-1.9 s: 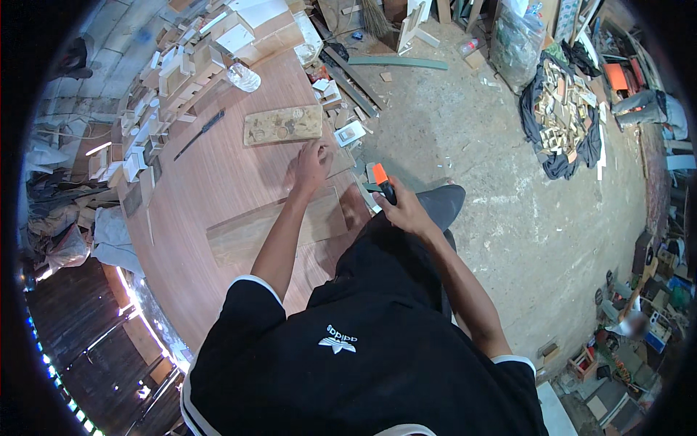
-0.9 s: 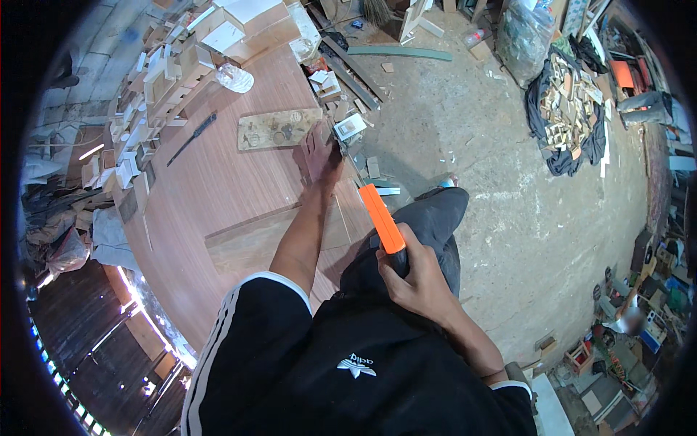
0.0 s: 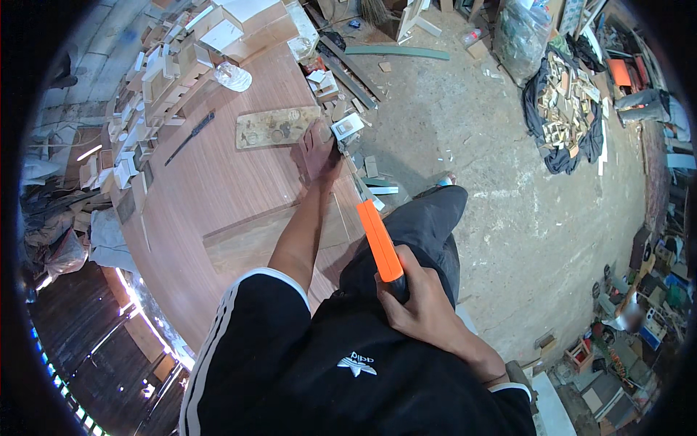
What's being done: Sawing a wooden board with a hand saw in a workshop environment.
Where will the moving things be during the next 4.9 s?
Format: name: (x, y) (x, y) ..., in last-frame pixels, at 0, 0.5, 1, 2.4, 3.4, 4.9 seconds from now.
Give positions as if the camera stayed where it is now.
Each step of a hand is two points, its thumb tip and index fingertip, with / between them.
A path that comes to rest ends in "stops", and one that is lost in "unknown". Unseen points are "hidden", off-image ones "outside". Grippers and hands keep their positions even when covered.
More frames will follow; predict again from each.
hand saw with orange and black handle: (376, 231) (356, 208) (357, 215) (365, 212) (360, 230) (361, 199)
right hand: (382, 293)/(380, 268) (364, 260)/(363, 229) (364, 264)/(365, 240) (368, 262)/(368, 236) (361, 281)/(361, 253) (363, 242)/(365, 223)

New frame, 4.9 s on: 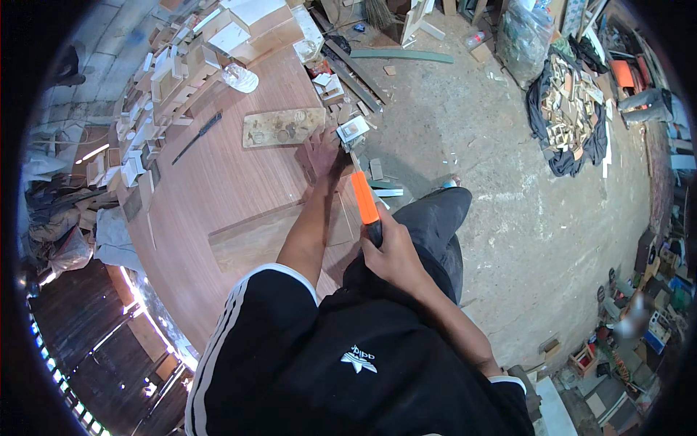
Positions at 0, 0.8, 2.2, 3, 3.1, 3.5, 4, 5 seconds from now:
hand saw with orange and black handle: (364, 196) (363, 211) (363, 198) (352, 192) (355, 193) (355, 202) (355, 217) (353, 188)
left hand: (338, 142)/(339, 139) (336, 145)/(334, 137) (334, 143)/(334, 137) (336, 156)/(332, 153) stops
right hand: (366, 238)/(367, 219) (366, 254)/(365, 226) (365, 237)/(366, 211) (356, 229)/(356, 212) (357, 233)/(357, 216) (358, 240)/(357, 221) (359, 266)/(356, 241) (361, 225)/(357, 205)

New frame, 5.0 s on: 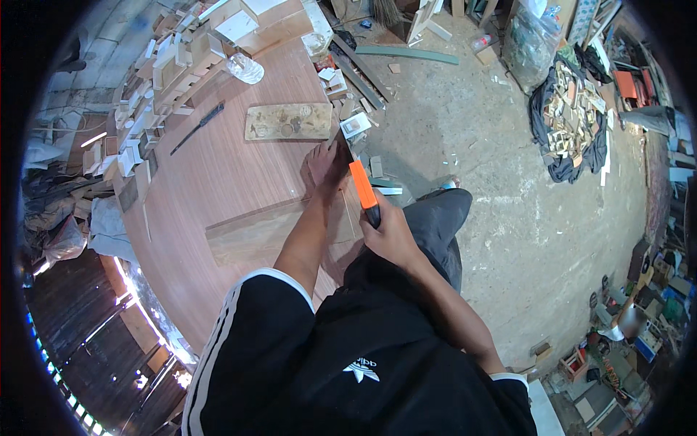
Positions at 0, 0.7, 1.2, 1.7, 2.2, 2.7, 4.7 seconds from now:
hand saw with orange and black handle: (363, 185) (360, 207) (363, 204) (364, 216) (353, 168) (346, 111) (363, 213)
right hand: (368, 223)/(366, 203) (363, 243)/(362, 216) (366, 242)/(366, 219) (368, 254)/(365, 222) (350, 195)/(356, 179) (339, 131)/(350, 140) (367, 254)/(366, 224)

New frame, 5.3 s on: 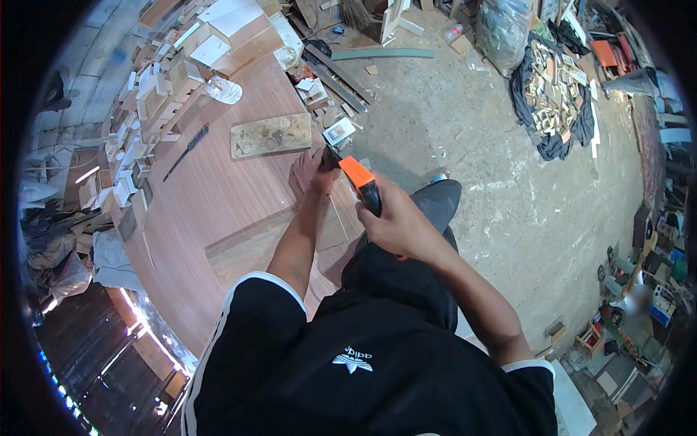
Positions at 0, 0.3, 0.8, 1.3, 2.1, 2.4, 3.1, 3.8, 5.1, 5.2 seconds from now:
hand saw with orange and black handle: (357, 175) (335, 175) (356, 222) (355, 218) (355, 211) (356, 211) (361, 210) (352, 223) (340, 209) (337, 208)
left hand: (337, 167)/(323, 154) (332, 161)/(324, 150) (327, 157)/(321, 156) (327, 159)/(322, 154) (317, 152)/(315, 141) (292, 159)/(279, 137) (307, 156)/(299, 142) (317, 144)/(311, 136) stops
right hand: (359, 208)/(362, 191) (342, 206)/(338, 186) (361, 262)/(358, 235) (362, 257)/(355, 224) (366, 251)/(359, 225) (361, 250)/(356, 222) (361, 249)/(360, 222) (355, 272)/(361, 243) (345, 251)/(345, 217) (344, 249)/(345, 217)

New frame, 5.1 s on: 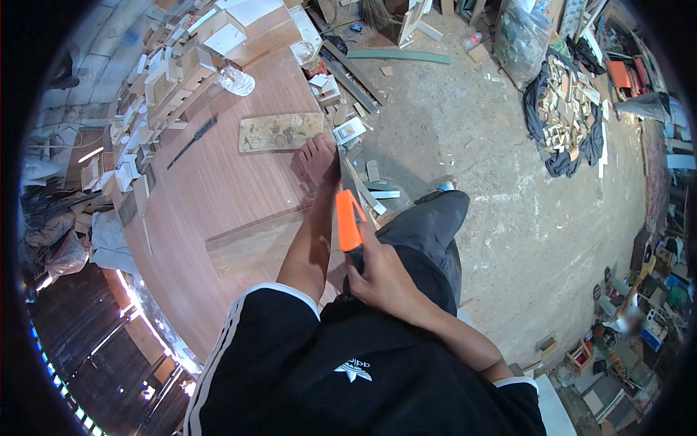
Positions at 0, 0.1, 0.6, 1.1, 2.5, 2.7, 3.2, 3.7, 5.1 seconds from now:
hand saw with orange and black handle: (347, 218) (344, 217) (374, 221) (333, 131) (355, 186) (361, 231) (360, 226) (357, 206) (377, 195)
right hand: (350, 261)/(352, 226) (349, 259)/(352, 227) (373, 262)/(386, 227) (331, 143)/(339, 142) (357, 222)/(362, 200) (361, 272)/(366, 246) (362, 263)/(366, 242) (361, 245)/(359, 221) (371, 233)/(375, 205)

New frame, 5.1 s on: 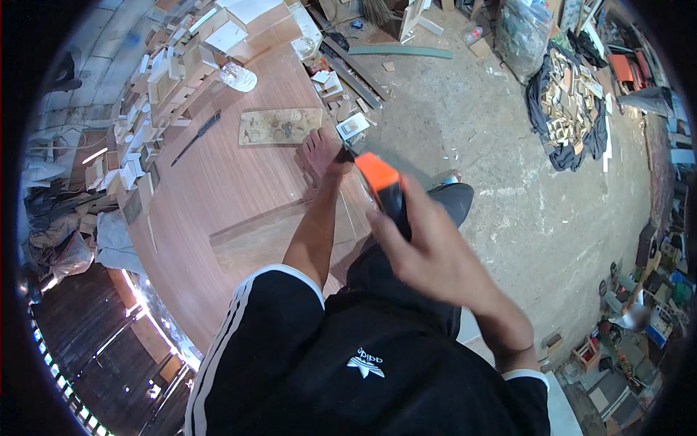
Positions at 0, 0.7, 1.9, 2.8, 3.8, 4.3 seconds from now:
hand saw with orange and black handle: (380, 179) (344, 151) (364, 168) (368, 179) (373, 224) (368, 221)
right hand: (374, 216)/(378, 189) (346, 174)/(352, 160) (365, 201)/(367, 184) (364, 210)/(367, 189) (369, 260)/(370, 236) (367, 255)/(368, 232)

